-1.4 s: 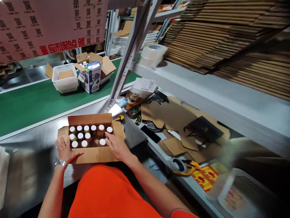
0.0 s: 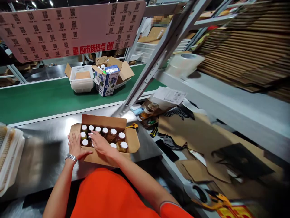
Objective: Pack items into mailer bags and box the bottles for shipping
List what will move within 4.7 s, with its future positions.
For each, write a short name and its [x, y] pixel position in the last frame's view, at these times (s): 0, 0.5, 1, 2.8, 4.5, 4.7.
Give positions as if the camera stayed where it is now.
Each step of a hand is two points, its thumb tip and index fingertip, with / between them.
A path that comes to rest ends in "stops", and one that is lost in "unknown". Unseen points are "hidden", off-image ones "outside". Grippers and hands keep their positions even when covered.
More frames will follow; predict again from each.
left hand: [90, 151]/[79, 134] [89, 151]/[76, 136] outside outside outside outside
right hand: [92, 140]/[87, 136] [85, 143]/[81, 139] [87, 196]/[84, 196] outside [22, 210]/[29, 204] [17, 215]/[25, 206]

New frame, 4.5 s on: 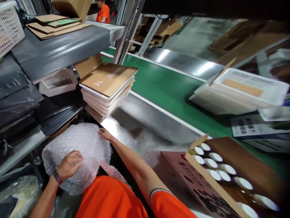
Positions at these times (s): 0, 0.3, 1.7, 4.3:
bubble wrap roll: [77, 156] [80, 158] [86, 140] hidden
left hand: [81, 163]/[84, 162] [84, 148]/[87, 139] [89, 143]/[88, 135] [179, 167]/[184, 159]
right hand: [96, 131]/[98, 132] [99, 132]/[100, 132] [191, 167]/[218, 174] unknown

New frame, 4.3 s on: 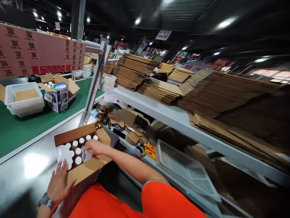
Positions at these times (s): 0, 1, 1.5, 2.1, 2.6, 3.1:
cardboard box of bottles: [81, 156] [80, 150] [82, 151] [81, 154] [82, 155] [83, 163]
left hand: [72, 178]/[68, 164] [62, 160]/[49, 156] [71, 152]/[65, 133] [78, 169]/[72, 153] [78, 172]/[74, 155] [75, 184]/[74, 160]

